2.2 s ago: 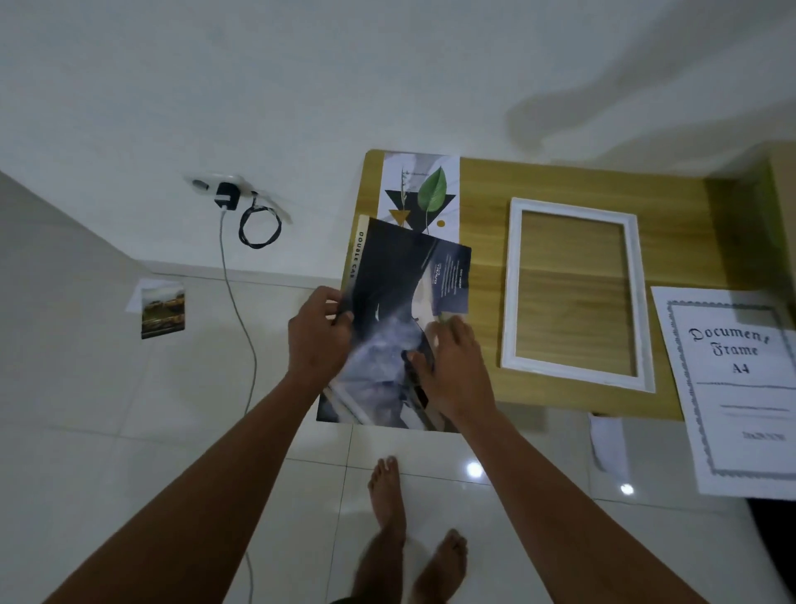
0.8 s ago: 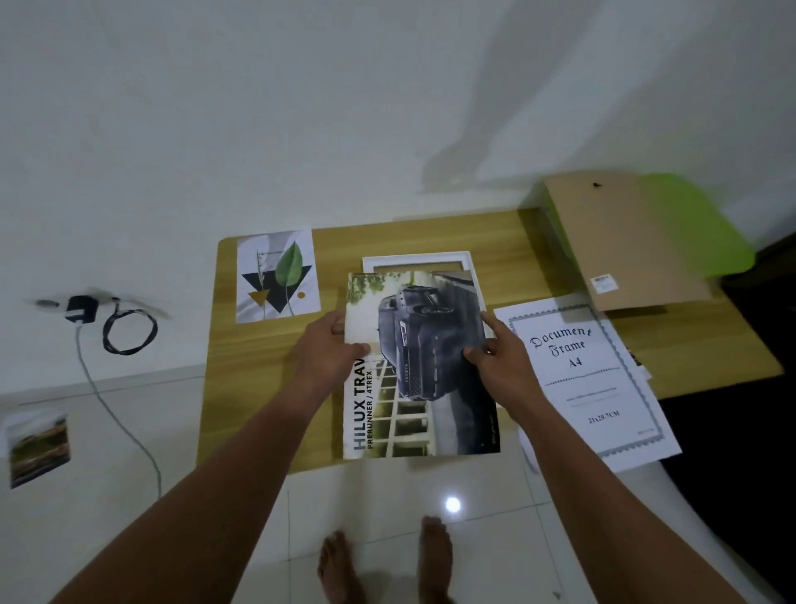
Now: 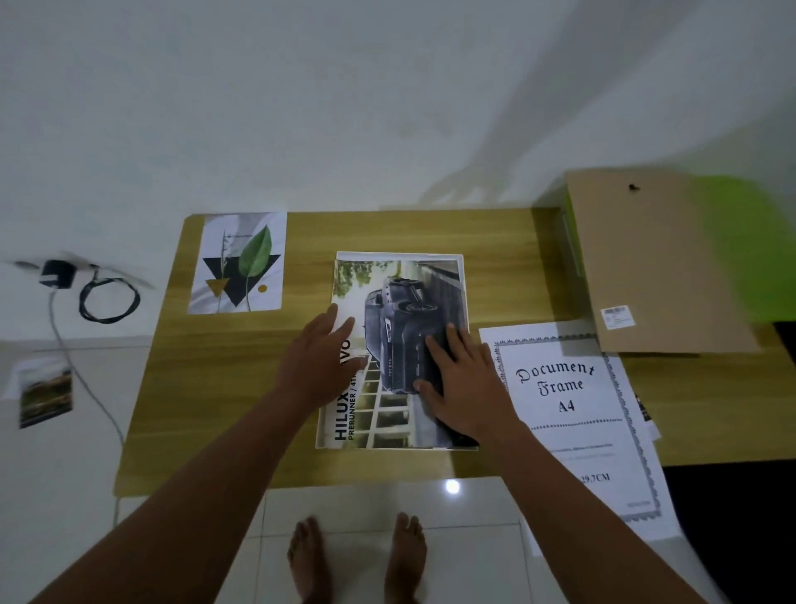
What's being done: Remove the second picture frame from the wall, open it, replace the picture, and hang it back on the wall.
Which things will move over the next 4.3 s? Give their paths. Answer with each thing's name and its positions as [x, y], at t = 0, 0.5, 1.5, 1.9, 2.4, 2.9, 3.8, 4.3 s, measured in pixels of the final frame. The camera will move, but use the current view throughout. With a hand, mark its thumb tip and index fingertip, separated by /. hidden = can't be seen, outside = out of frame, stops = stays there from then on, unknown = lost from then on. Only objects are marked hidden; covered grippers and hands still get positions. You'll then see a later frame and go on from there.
car brochure page: [398, 349] [399, 346] [397, 338] [395, 339] [368, 329] stops
brown backing board: [657, 258] [657, 258] [657, 258] [657, 258] [657, 258] [649, 262] [654, 284] [459, 342]
left hand: [364, 359]/[349, 314] [378, 364]/[360, 314] [381, 407]/[368, 333] [380, 409]/[368, 335] [541, 294]/[528, 263] [619, 275]/[590, 244] [588, 303]/[576, 246] [390, 348]/[388, 299]
right hand: [417, 378]/[430, 333] [414, 366]/[429, 326] [404, 407]/[420, 335] [408, 391]/[425, 332] [599, 307]/[612, 273] [713, 289]/[739, 270] [707, 314]/[746, 272] [517, 359]/[544, 329]

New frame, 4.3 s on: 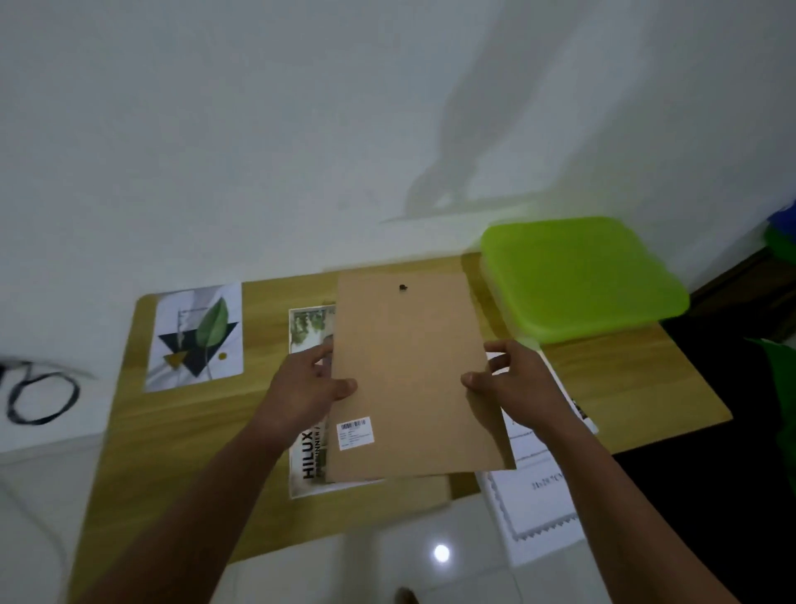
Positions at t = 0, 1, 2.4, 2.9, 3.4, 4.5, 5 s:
brown backing board: [413, 371] [356, 389] [356, 375] [355, 375] [354, 372] [348, 365] [344, 368]
left hand: [353, 385]/[346, 343] [311, 409]/[303, 384] [349, 441]/[309, 378] [369, 456]/[312, 381] [367, 452]/[319, 378] [366, 433]/[307, 366] [387, 428]/[336, 371]
right hand: [463, 377]/[481, 349] [403, 396]/[414, 363] [386, 446]/[403, 371] [382, 445]/[404, 375] [400, 431]/[411, 374] [386, 381]/[407, 349] [397, 425]/[403, 367]

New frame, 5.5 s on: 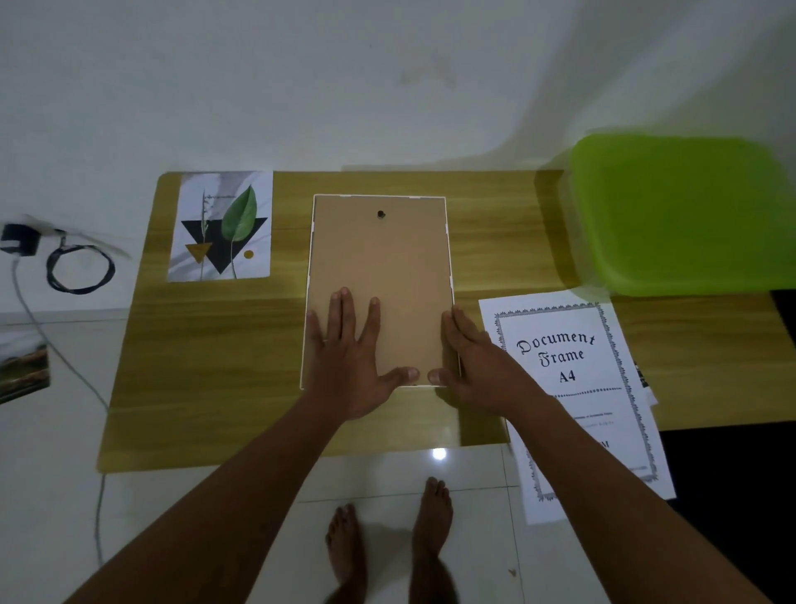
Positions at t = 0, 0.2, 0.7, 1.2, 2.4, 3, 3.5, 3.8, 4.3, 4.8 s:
brown backing board: [379, 288] [377, 286] [378, 286] [382, 283] [386, 274] [385, 269] stops
left hand: [418, 368]/[372, 295] [416, 361]/[373, 296] [400, 372]/[309, 301] [365, 385]/[296, 301] [361, 368]/[302, 291] [357, 354]/[304, 290] [354, 348]/[298, 289] [360, 354]/[301, 286] stops
right hand: [430, 373]/[446, 308] [431, 370]/[445, 306] [424, 331]/[440, 312] [389, 234]/[397, 221] [385, 197]/[397, 199] [391, 326]/[391, 232] [418, 348]/[415, 272] [415, 346]/[414, 283] [380, 267]/[410, 230] [353, 257]/[369, 180]

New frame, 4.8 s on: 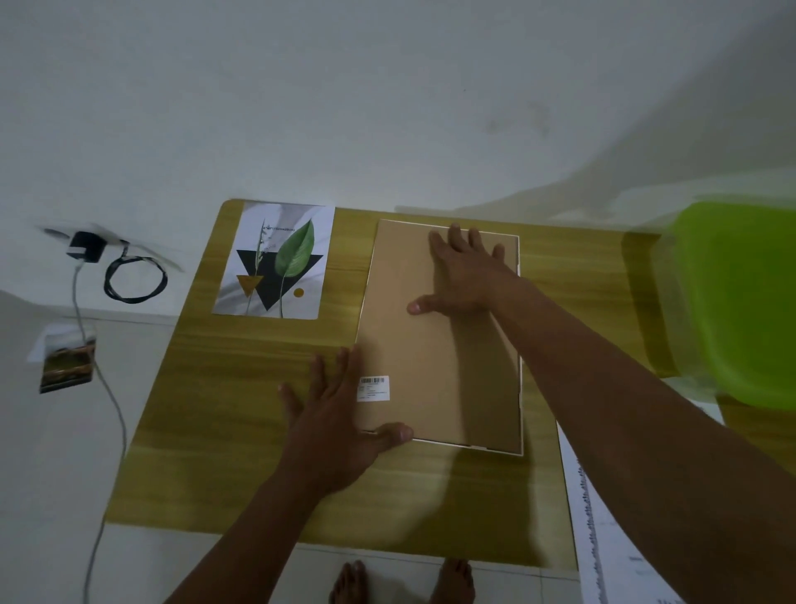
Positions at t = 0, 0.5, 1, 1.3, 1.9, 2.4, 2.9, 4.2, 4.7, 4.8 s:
white picture frame: [440, 329] [440, 329] [440, 329] [440, 329] [440, 329] [440, 329] [440, 329] [489, 413] [504, 455] [520, 500]
brown backing board: [440, 329] [454, 357] [460, 375] [460, 375] [455, 380] [455, 380] [456, 375] [453, 372] [449, 352] [455, 360]
left hand: [410, 429]/[347, 339] [398, 344]/[372, 283] [411, 336]/[396, 274] [425, 348]/[397, 275] [393, 320]/[375, 277] [398, 323]/[383, 263] [396, 315]/[367, 271] [383, 378]/[391, 347] [392, 388]/[386, 312] [402, 394]/[391, 308]
right hand: [410, 310]/[436, 227] [418, 338]/[420, 260] [430, 354]/[469, 270] [431, 354]/[468, 270] [448, 373]/[504, 293] [448, 376]/[504, 293] [458, 364]/[516, 302] [468, 416]/[528, 370] [468, 381]/[496, 343] [464, 364]/[484, 328]

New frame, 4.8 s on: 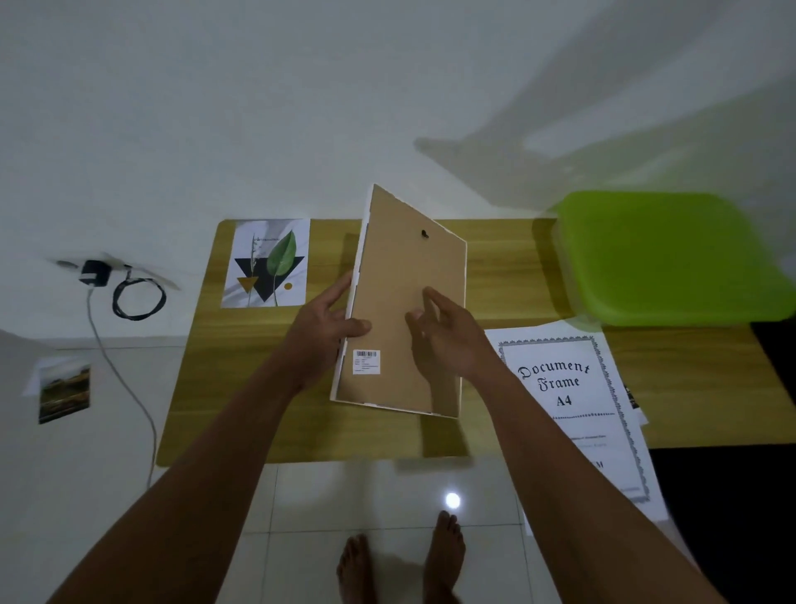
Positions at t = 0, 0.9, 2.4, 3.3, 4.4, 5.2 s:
car brochure page: hidden [431, 284] outside outside outside outside
white picture frame: [404, 309] [431, 284] outside outside outside outside
left hand: [369, 330]/[358, 278] [363, 298]/[322, 239] unknown
right hand: [410, 309]/[424, 289] [533, 258]/[540, 193] unknown

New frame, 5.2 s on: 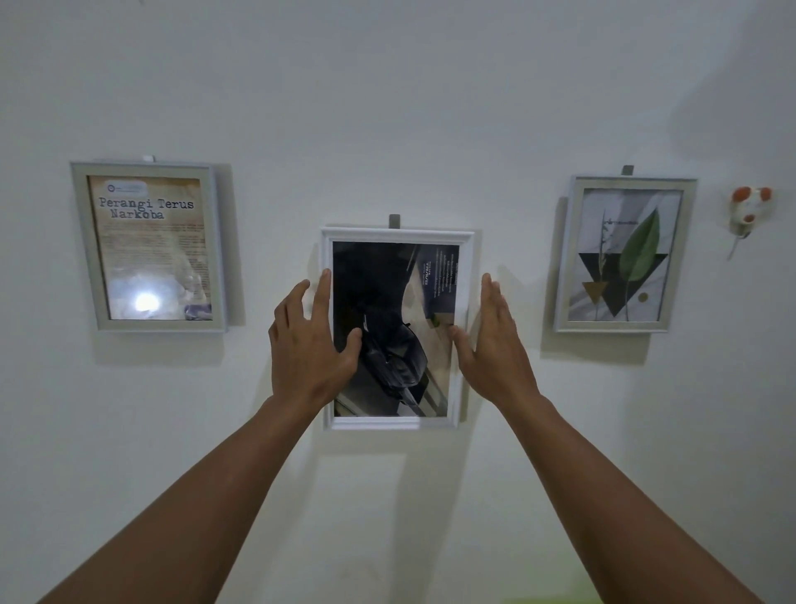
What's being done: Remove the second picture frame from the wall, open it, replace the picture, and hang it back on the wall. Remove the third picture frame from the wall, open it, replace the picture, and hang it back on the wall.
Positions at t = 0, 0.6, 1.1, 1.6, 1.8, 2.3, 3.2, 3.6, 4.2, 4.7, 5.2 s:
gray frame with leaf print: [623, 254] [623, 254] [621, 256] [648, 247] [635, 278] [419, 573] outside outside outside outside outside
left hand: [360, 329]/[324, 272] [566, 288]/[548, 251] [568, 285]/[564, 224] [575, 273]/[583, 203] [557, 304]/[560, 228] outside/[328, 497] outside outside outside outside outside
right hand: [455, 323]/[488, 276] [664, 281]/[711, 241] [660, 286]/[689, 239] [690, 286]/[735, 220] [683, 315]/[728, 241] outside/[520, 512] outside outside outside outside outside

